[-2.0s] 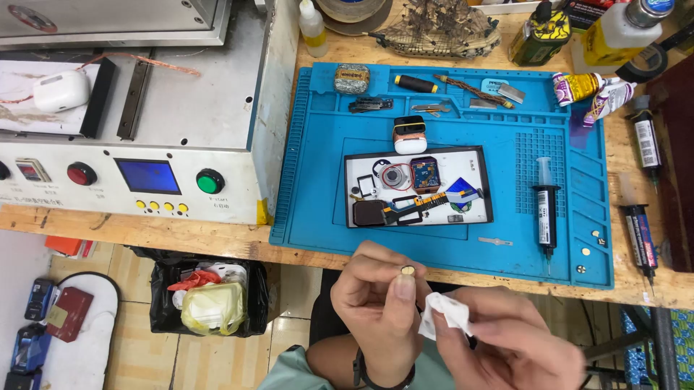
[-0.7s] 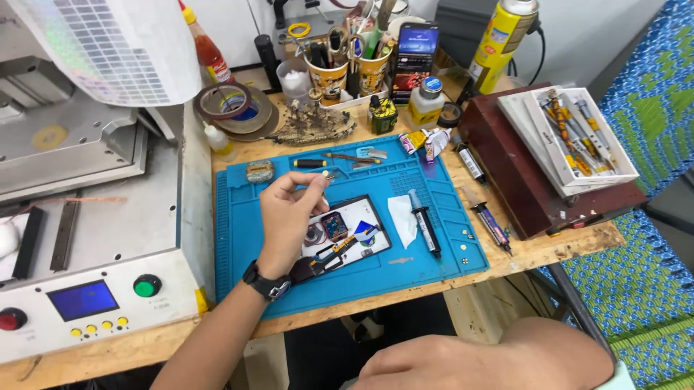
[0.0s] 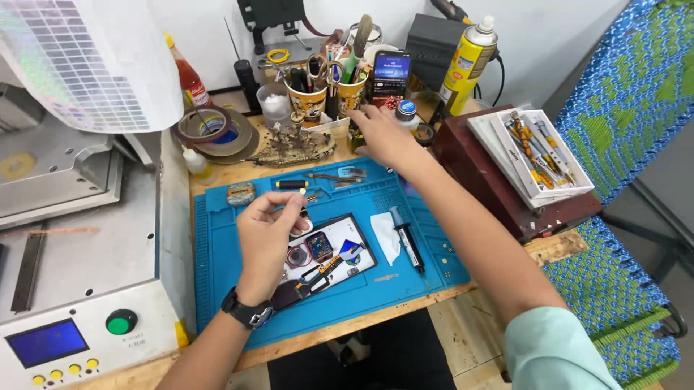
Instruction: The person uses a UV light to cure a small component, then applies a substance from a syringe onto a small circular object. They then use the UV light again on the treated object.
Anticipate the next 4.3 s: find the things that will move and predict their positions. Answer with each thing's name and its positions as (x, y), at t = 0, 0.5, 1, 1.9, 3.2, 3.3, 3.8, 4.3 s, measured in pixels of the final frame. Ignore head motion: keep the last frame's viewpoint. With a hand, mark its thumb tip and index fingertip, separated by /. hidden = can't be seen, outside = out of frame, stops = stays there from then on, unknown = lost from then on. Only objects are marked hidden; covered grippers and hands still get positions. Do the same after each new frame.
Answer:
small round gold component: (303, 192) (316, 197) (336, 209) (327, 213) (331, 217) (331, 219) (322, 214) (323, 220)
yellow and black UV lamp: (359, 132) (361, 128) (349, 167) (341, 173) (350, 188) stops
left hand: (300, 200)/(303, 196) (312, 202)/(314, 201) (331, 215)/(335, 215) (331, 219)/(327, 222) (333, 221)/(333, 226) (326, 217)/(330, 219) (320, 213)/(324, 216) (328, 219)/(328, 218)
right hand: (359, 152)/(349, 114) (361, 131)/(369, 91) (352, 167)/(342, 132) (339, 178)/(341, 140) (355, 199)/(350, 154) (356, 202)/(353, 154) (361, 201)/(360, 154) (365, 200)/(364, 153)

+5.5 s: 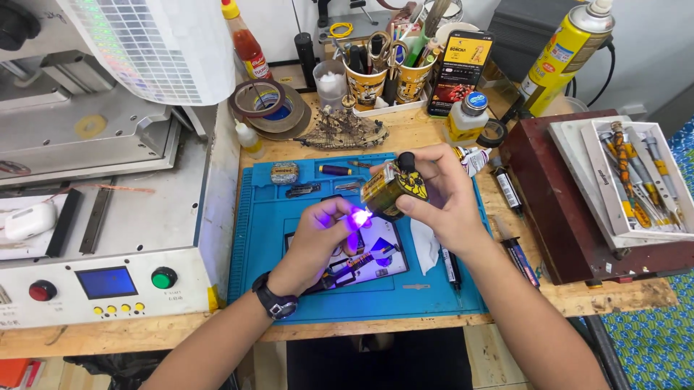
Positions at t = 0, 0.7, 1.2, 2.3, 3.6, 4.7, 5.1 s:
yellow and black UV lamp: (394, 188) (394, 189) (393, 193) (469, 147) (395, 191) stops
left hand: (365, 215)/(361, 222) (366, 221)/(363, 225) (366, 222)/(362, 230) (367, 223)/(363, 223) (375, 230)/(367, 236) (370, 226)/(364, 234) (370, 226)/(364, 234)
right hand: (388, 202)/(401, 155) (392, 202)/(401, 156) (387, 208)/(393, 162) (494, 150)/(487, 118) (395, 199)/(404, 165) (386, 204)/(396, 160) (394, 201)/(403, 165)

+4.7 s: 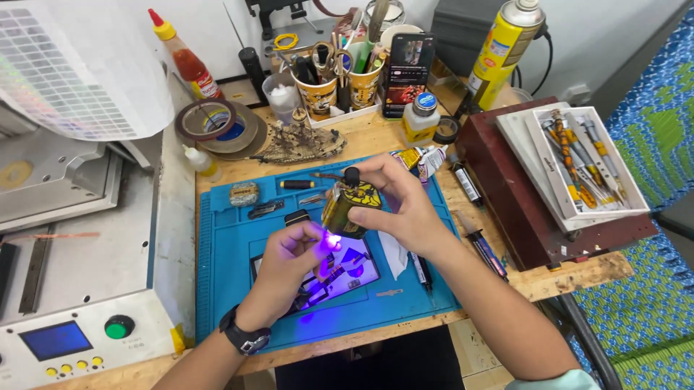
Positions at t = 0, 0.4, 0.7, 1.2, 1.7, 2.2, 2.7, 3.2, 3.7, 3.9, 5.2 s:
small round gold component: (333, 241) (332, 240) (332, 241) (332, 241) (331, 242) (333, 247) (332, 250) (328, 255) (331, 255) (334, 254) (324, 252)
yellow and black UV lamp: (350, 206) (352, 205) (352, 207) (353, 207) (352, 209) (359, 219) (359, 220) (352, 230) (352, 231) (351, 229) (345, 232)
left hand: (334, 241)/(330, 249) (335, 240)/(330, 249) (334, 240)/(329, 248) (334, 240)/(329, 248) (335, 241)/(331, 249) (334, 245)/(334, 248) (333, 254)/(330, 253) (329, 255)/(328, 257) (332, 256)/(330, 261) (332, 258)/(331, 262) (324, 250)/(325, 255)
right hand: (347, 217)/(351, 172) (352, 214)/(358, 177) (351, 215)/(355, 177) (351, 216)/(357, 178) (350, 216)/(356, 179) (361, 230)/(366, 187) (352, 241)/(361, 180) (355, 251)/(361, 188) stops

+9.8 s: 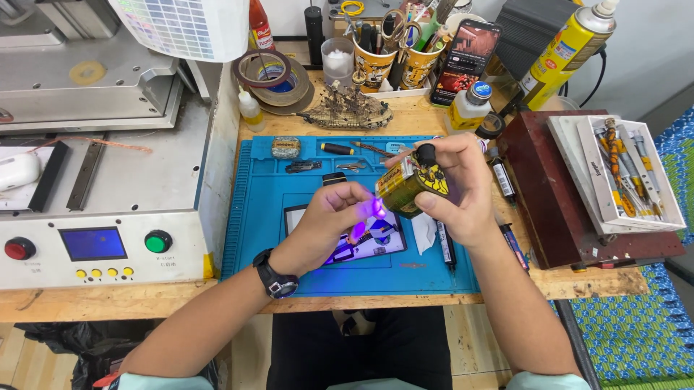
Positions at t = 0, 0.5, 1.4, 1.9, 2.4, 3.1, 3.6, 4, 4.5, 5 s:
small round gold component: (378, 206) (379, 205) (374, 204) (374, 202) (374, 201) (374, 207) (375, 201) (376, 201) (372, 195) (368, 196)
left hand: (376, 206)/(376, 208) (376, 205)/(378, 208) (380, 208)/(376, 213) (372, 200)/(375, 205) (370, 197)/(373, 200) (382, 207)/(377, 204) (371, 205)/(371, 205) (373, 206)/(371, 211) (369, 195)/(372, 200) (368, 190)/(372, 197)
right hand: (419, 202)/(427, 145) (419, 201)/(427, 146) (409, 200)/(419, 145) (419, 200)/(429, 145) (414, 203)/(429, 146) (407, 200)/(426, 144) (400, 189)/(424, 144) (400, 188)/(422, 144) (403, 188)/(422, 141) (402, 205)/(425, 149)

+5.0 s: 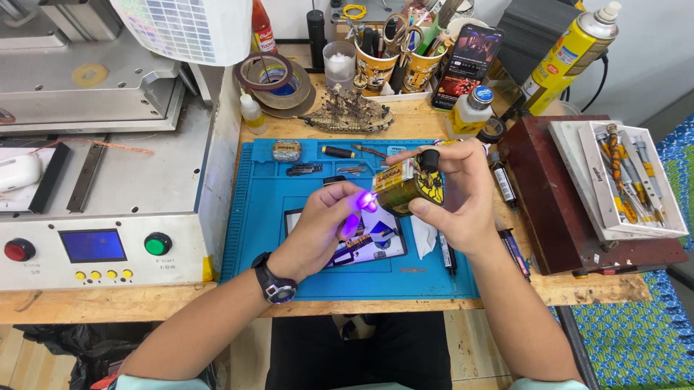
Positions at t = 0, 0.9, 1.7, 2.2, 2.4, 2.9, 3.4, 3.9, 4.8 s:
left hand: (368, 194)/(372, 200) (371, 202)/(374, 205) (372, 205)/(374, 208) (374, 205)/(375, 211) (377, 204)/(378, 210) (381, 204)/(377, 212) (380, 203)/(378, 210) (378, 205)/(376, 211) (378, 212)/(375, 212)
right hand: (401, 209)/(425, 153) (418, 193)/(442, 147) (417, 198)/(434, 148) (415, 197)/(432, 150) (407, 199)/(428, 151) (413, 200)/(429, 152) (413, 195)/(430, 150) (411, 197)/(431, 151) (404, 197)/(423, 149)

